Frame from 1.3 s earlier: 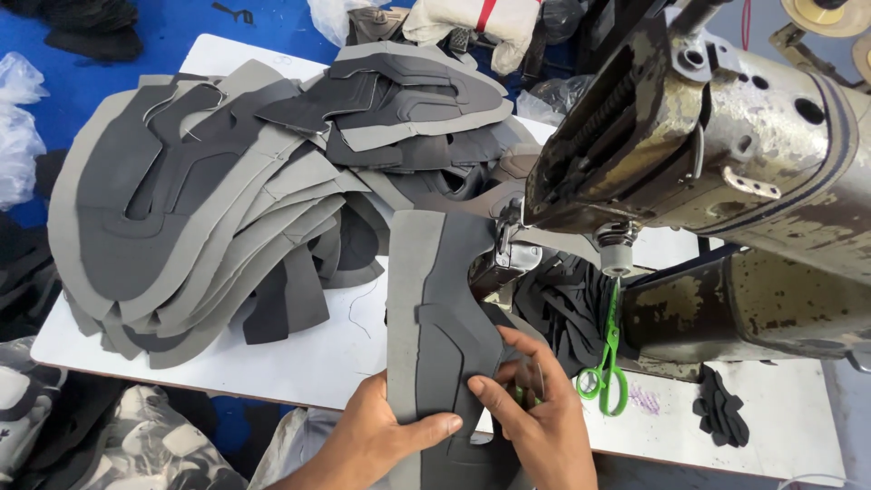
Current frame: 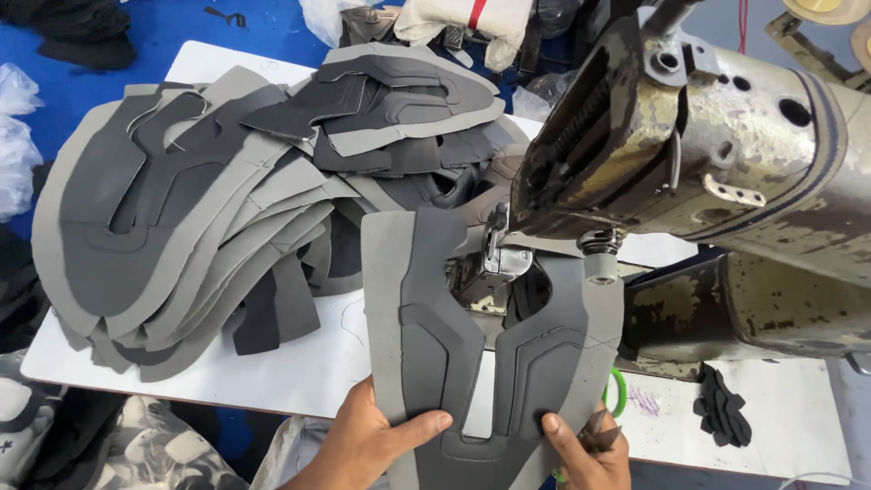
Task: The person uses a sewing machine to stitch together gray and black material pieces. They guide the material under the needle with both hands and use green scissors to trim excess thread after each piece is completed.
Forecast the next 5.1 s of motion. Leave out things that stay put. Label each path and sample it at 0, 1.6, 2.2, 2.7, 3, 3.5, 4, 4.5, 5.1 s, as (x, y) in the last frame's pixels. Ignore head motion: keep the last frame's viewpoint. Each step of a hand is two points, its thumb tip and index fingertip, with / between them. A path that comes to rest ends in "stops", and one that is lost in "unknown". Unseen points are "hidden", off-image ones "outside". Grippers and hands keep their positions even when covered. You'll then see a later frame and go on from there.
gray and black shoe upper: (487, 374) (463, 370) (444, 360) (467, 361) (478, 362) (480, 376) (425, 318) (424, 288) (430, 295)
green-handled thread snips: (599, 438) hidden (530, 366) (530, 393) (544, 392) (538, 408) (513, 333) (501, 311) (523, 287)
left hand: (441, 419)/(437, 377) (444, 425)/(440, 382) (446, 437)/(443, 391) (448, 392)/(446, 374) (472, 370)/(470, 360) (490, 375)/(475, 366) (472, 287)/(472, 276) (468, 263)/(467, 262) (471, 252)/(480, 246)

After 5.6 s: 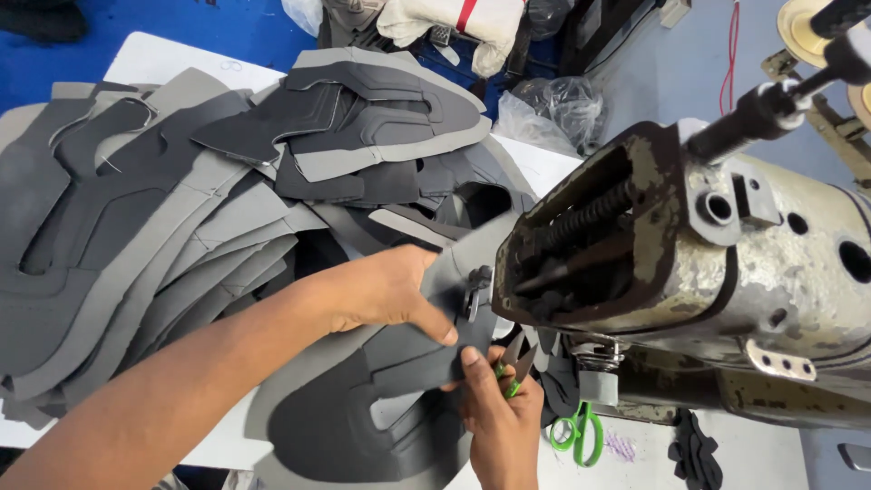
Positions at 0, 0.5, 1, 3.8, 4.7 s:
gray and black shoe upper: (395, 370) (417, 359) (476, 362) (492, 363) (488, 332)
green-handled thread snips: (513, 365) (516, 347) (622, 477) (598, 489) (521, 482)
left hand: (447, 342)/(474, 302) (454, 310)/(476, 276) (461, 322)/(442, 280) (470, 356)/(459, 306) (460, 331)/(454, 282)
right hand: (472, 355)/(470, 365) (483, 329)/(467, 360) (590, 444)/(599, 416) (535, 444)/(585, 403) (569, 466)/(508, 425)

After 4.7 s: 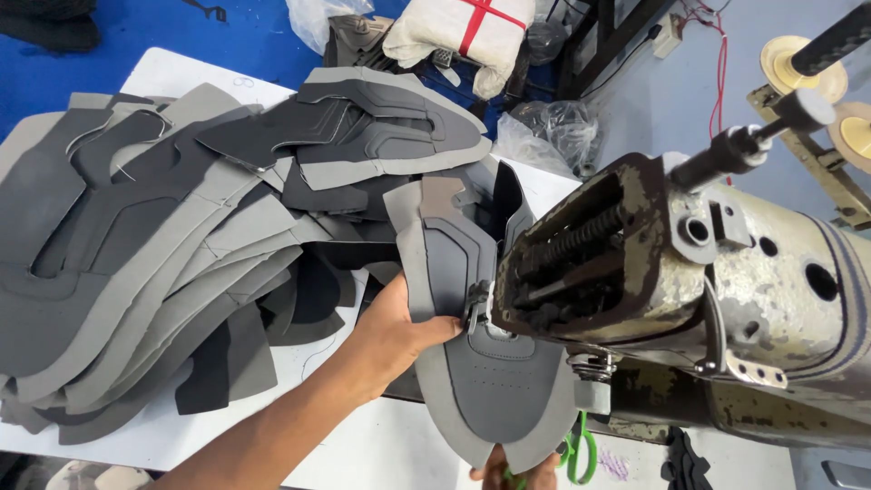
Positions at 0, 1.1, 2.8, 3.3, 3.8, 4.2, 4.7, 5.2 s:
gray and black shoe upper: (487, 327) (449, 335) (449, 335) (449, 335) (449, 335) (415, 347) (424, 337) (463, 323)
green-handled thread snips: (514, 479) hidden hidden hidden hidden (514, 392) (502, 385) (531, 438)
pile of stitched shoe uppers: (367, 143) (372, 182) (397, 176) hidden hidden hidden hidden hidden
left hand: (462, 321)/(456, 278) (355, 269)/(350, 240) (408, 270)/(408, 252) (406, 246)/(400, 213) (415, 326)/(431, 297) (456, 332)/(465, 302) (450, 319)/(469, 295) (445, 374)/(445, 321)
right hand: (561, 463)/(503, 424) (432, 433)/(421, 444) unknown

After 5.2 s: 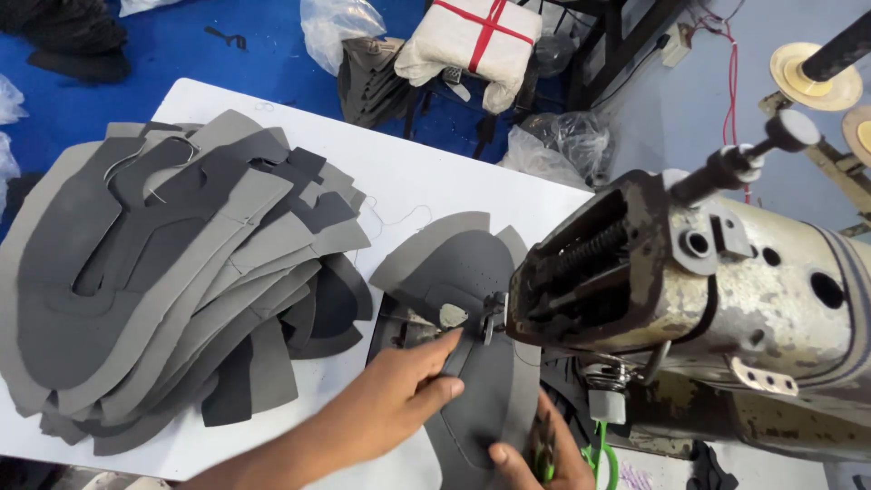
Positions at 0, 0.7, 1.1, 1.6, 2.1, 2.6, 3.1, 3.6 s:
gray and black shoe upper: (476, 333) (483, 332) (486, 323) (476, 330) (485, 337) (477, 313) (468, 316) (496, 260)
green-handled thread snips: (546, 446) (592, 442) (593, 407) (543, 416) (575, 377) (578, 362) (564, 391) (544, 456)
left hand: (460, 384)/(459, 332) (464, 400)/(460, 341) (473, 366)/(467, 308) (471, 323)/(501, 288) (467, 368)/(458, 314) (465, 328)/(478, 281) (471, 295)/(500, 283) (458, 285)/(461, 252)
right hand: (505, 433)/(538, 377) (549, 423)/(569, 383) (549, 389)/(559, 382) (507, 404)/(512, 384) (541, 364)/(539, 358) (553, 350)/(540, 346) (531, 374)/(531, 357) (518, 436)/(520, 426)

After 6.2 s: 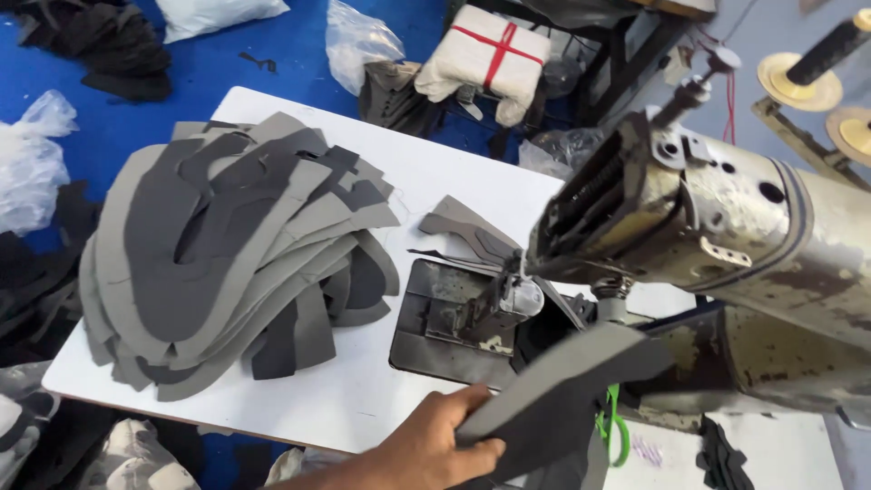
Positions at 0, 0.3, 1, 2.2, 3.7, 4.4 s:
gray and black shoe upper: (558, 408) (503, 406) (498, 409) (485, 392) (494, 391) (489, 383)
green-handled thread snips: hidden (614, 489) (533, 418) (593, 486) (647, 489) (556, 413)
left hand: (500, 454)/(505, 430) (464, 422)/(475, 403) (462, 454)/(459, 435) (446, 428)/(437, 408) (462, 439)/(455, 411) (470, 472)/(468, 429)

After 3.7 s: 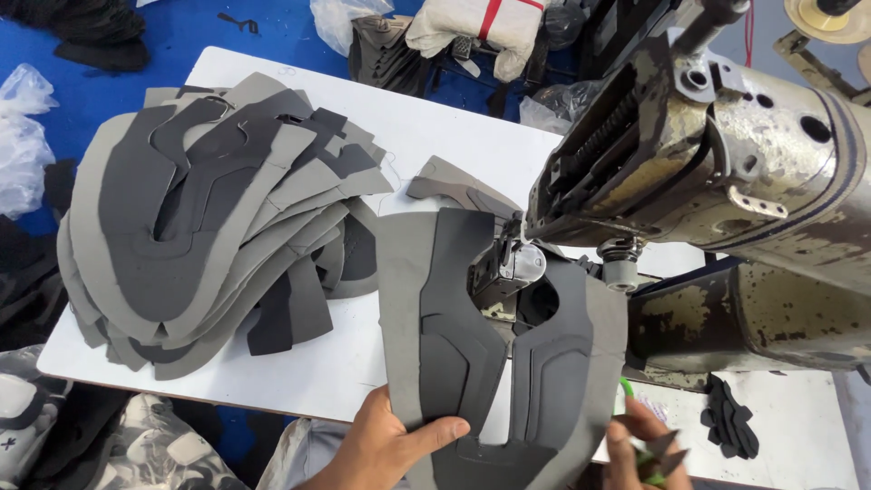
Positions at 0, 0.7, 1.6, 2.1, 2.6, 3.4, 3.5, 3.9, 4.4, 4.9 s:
gray and black shoe upper: (497, 370) (490, 365) (511, 366) (472, 361) (438, 328) (433, 294) (436, 298) (436, 307) (447, 289) (501, 282)
green-handled thread snips: (657, 460) (560, 393) (572, 419) (542, 396) (519, 356) (517, 307) (522, 304) (543, 307) (543, 288) (636, 332)
left hand: (461, 425)/(455, 396) (472, 458)/(470, 412) (503, 388)/(494, 366) (497, 347)/(485, 338) (485, 292)/(498, 285) (483, 259)/(480, 259) (485, 261)/(483, 261) (485, 277)/(498, 256) (491, 248)/(502, 223) (495, 246)/(487, 225)
right hand: (616, 426)/(636, 407) (508, 398)/(524, 356) (518, 398)/(527, 382) (498, 388)/(502, 365) (474, 339)/(476, 329) (477, 293)/(487, 315) (484, 293)/(495, 311) (502, 297)/(499, 303) (508, 273)/(497, 294) (608, 305)/(617, 302)

